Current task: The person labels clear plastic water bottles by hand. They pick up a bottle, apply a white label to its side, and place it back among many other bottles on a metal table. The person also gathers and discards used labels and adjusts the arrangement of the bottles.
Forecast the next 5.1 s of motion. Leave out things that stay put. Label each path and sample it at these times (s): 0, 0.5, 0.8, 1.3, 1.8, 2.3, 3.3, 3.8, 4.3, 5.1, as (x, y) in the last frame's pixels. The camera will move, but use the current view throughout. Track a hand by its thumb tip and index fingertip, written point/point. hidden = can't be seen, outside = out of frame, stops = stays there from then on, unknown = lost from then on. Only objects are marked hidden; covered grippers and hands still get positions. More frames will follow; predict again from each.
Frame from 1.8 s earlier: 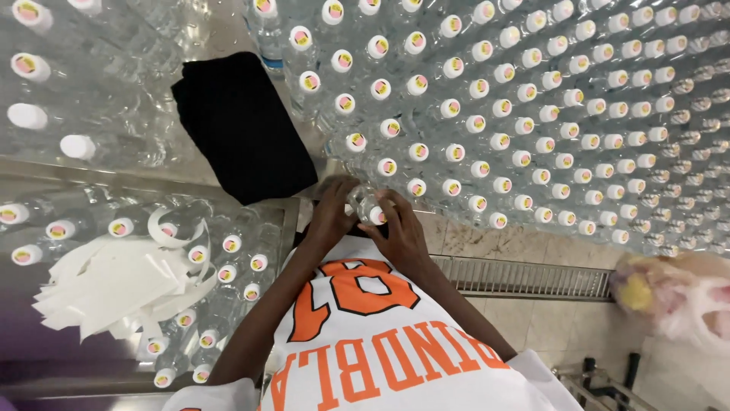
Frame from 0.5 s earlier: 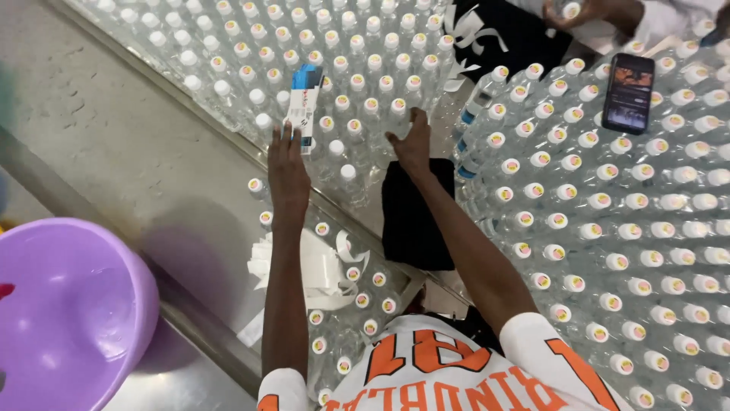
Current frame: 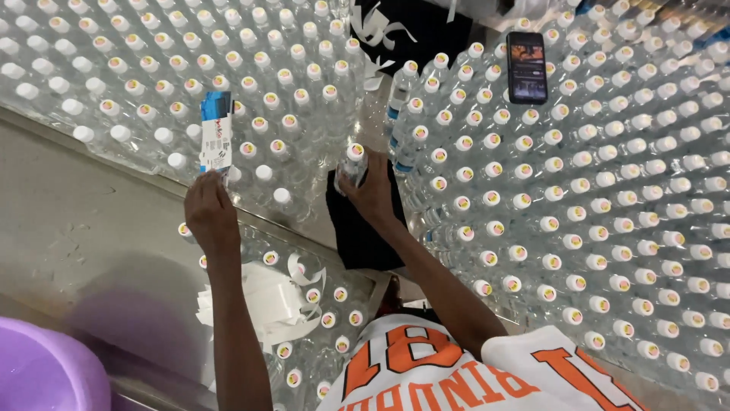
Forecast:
clear water bottle with white cap: (352, 169) (373, 214) (357, 225) (361, 229) (359, 214) stops
white and blue bottle label: (216, 135) (208, 137) (198, 139) (275, 171) (342, 209) (389, 231) (365, 241) (399, 239) (411, 223) (392, 257)
left hand: (219, 182)/(218, 174) (213, 172)/(209, 166) (190, 175)/(184, 168) (254, 215)/(250, 209) (313, 229)/(303, 217) (375, 234)/(371, 222) (344, 222)/(324, 207) (383, 235)/(367, 218) (416, 254)/(405, 227) (246, 284)/(264, 283)
right hand: (340, 174)/(363, 148) (352, 208)/(381, 186) (350, 236)/(368, 207) (362, 240)/(385, 210) (365, 230)/(380, 203) (380, 239)/(386, 215) (460, 226)/(448, 234) (423, 230)/(427, 214) (413, 239)/(427, 225) (435, 253)/(435, 240)

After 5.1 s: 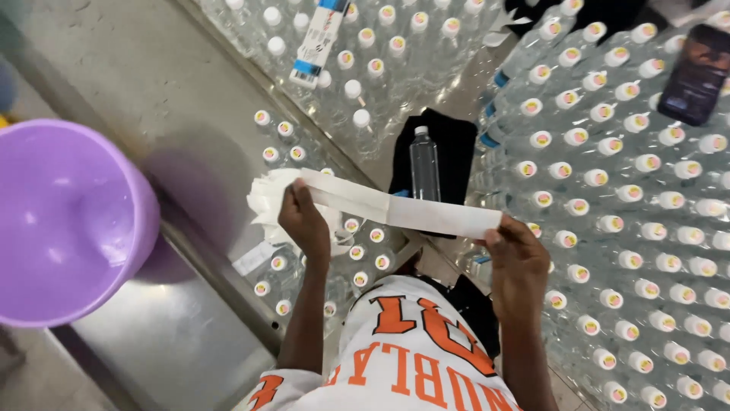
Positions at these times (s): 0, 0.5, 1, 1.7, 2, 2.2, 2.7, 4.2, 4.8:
clear water bottle with white cap: (425, 171) (425, 171) (425, 171) (425, 171) (425, 171) (425, 171) (425, 171) (428, 162) (414, 192)
white and blue bottle label: (445, 218) (492, 215) (422, 184) (428, 204) (443, 189) (441, 192) (428, 193) (430, 193) (454, 203)
white label backing strip: (342, 195) (296, 198) hidden hidden hidden hidden hidden hidden hidden
left hand: (297, 187)/(311, 194) (251, 205)/(222, 201) (414, 190)/(409, 186) (428, 198)/(416, 167) (423, 200)/(421, 195) (435, 223)/(432, 225) (414, 195)/(407, 194) (413, 194)/(402, 199) (408, 167)/(391, 166)
right hand: (491, 232)/(497, 220) (509, 231)/(512, 218) (463, 204)/(454, 192) (435, 195)/(441, 187) (456, 192)/(459, 194) (456, 194)/(460, 199) (448, 196)/(448, 204) (430, 200)/(451, 196) (427, 238)/(441, 213)

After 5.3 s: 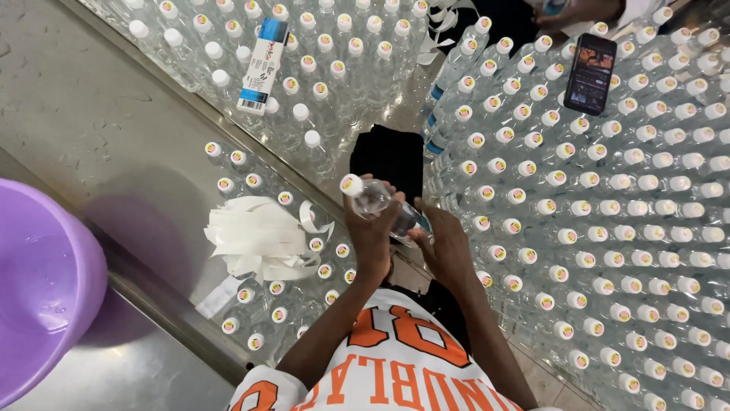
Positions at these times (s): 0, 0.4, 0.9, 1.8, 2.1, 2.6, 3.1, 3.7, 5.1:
clear water bottle with white cap: (382, 205) (483, 210) (469, 236) (439, 249) (439, 249) hidden hidden hidden hidden
white and blue bottle label: (411, 223) (434, 199) hidden hidden hidden hidden hidden hidden hidden
bunch of white backing papers: (260, 237) (260, 237) (260, 237) (260, 237) (260, 237) (260, 237) (260, 236) (256, 232) (220, 297)
left hand: (404, 196)/(370, 176) (450, 242)/(439, 208) (453, 254)/(446, 213) (366, 289)/(369, 281) (288, 278)/(304, 283) (296, 286)/(294, 284) (293, 268)/(288, 270) (278, 259)/(268, 263) (235, 300)/(237, 292)
right hand: (405, 232)/(419, 203) (456, 195)/(474, 204) (439, 261)/(464, 227) (447, 267)/(459, 235) (452, 270)/(456, 243) (333, 251)/(318, 231) (309, 250)/(299, 224) (260, 225)/(254, 205) (244, 315)/(226, 301)

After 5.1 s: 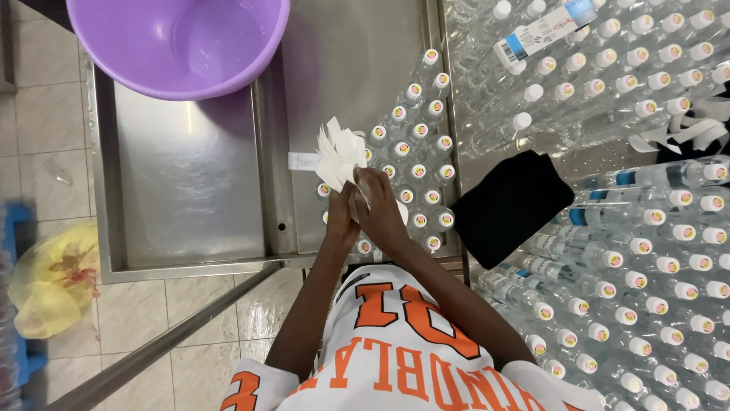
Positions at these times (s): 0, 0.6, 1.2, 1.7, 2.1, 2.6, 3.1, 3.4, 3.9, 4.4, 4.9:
bunch of white backing papers: (344, 166) (282, 199) (276, 256) (272, 260) (268, 247) (255, 156) (276, 189) (268, 255) (309, 308) (342, 286) (344, 268)
flat white backing strip: (307, 162) (307, 162) (307, 162) (316, 165) (306, 162) (264, 132) hidden hidden hidden hidden hidden
left hand: (358, 178)/(359, 174) (301, 207)/(302, 200) (270, 251)/(288, 246) (252, 260)/(279, 242) (257, 249)/(275, 231) (292, 156)/(271, 145) (294, 187)/(293, 180) (280, 251)/(286, 252) (324, 303)/(325, 299) (362, 283)/(362, 274) (356, 263)/(364, 257)
right hand: (359, 195)/(357, 173) (304, 227)/(299, 204) (353, 159)/(346, 151) (306, 167)/(299, 165) (289, 163)/(272, 152) (270, 134)/(262, 123) (294, 192)/(285, 173) (348, 253)/(344, 242) (376, 258)/(377, 249) (380, 276)/(379, 262) (372, 232)/(387, 209)

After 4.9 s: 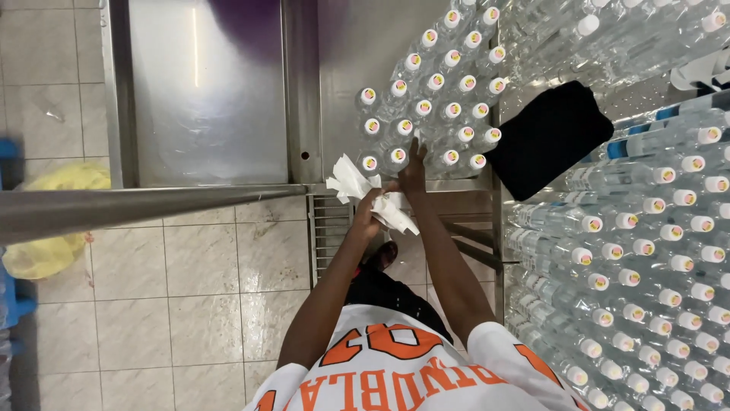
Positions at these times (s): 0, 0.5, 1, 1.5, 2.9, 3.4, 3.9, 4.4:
bunch of white backing papers: (370, 196) (373, 189) (389, 191) (386, 207) (422, 208) (415, 235) (412, 228) (402, 222)
narrow curled paper strip: (416, 138) (414, 146) (411, 154) (407, 189) hidden hidden hidden hidden
curled white paper scrap: hidden hidden hidden hidden (419, 223) (419, 223) (416, 253) (389, 209)
left hand: (383, 190)/(390, 186) (383, 187)/(391, 180) (389, 184)/(393, 182) (391, 195)/(395, 194) (380, 235)/(382, 234) (426, 262)/(428, 260) (416, 234)/(423, 229) (374, 233)/(375, 233)
right hand: (400, 161)/(418, 137) (395, 163)/(412, 154) (398, 186)/(409, 177) (421, 204)/(418, 199) (438, 256)/(438, 252) (473, 303)/(474, 300) (421, 272)/(425, 273) (385, 216)/(388, 215)

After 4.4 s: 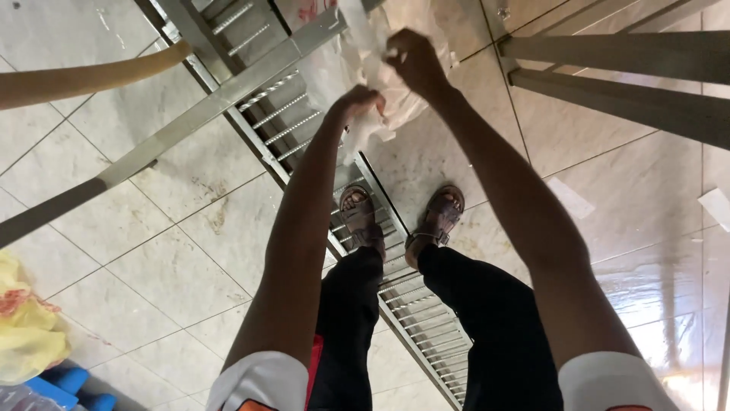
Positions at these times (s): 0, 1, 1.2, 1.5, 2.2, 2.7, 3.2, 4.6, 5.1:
left hand: (379, 112)/(382, 110) (379, 52)/(350, 22) (302, 95)/(272, 37) unknown
right hand: (381, 58)/(386, 50) (480, 50)/(524, 12) (452, 76)/outside unknown

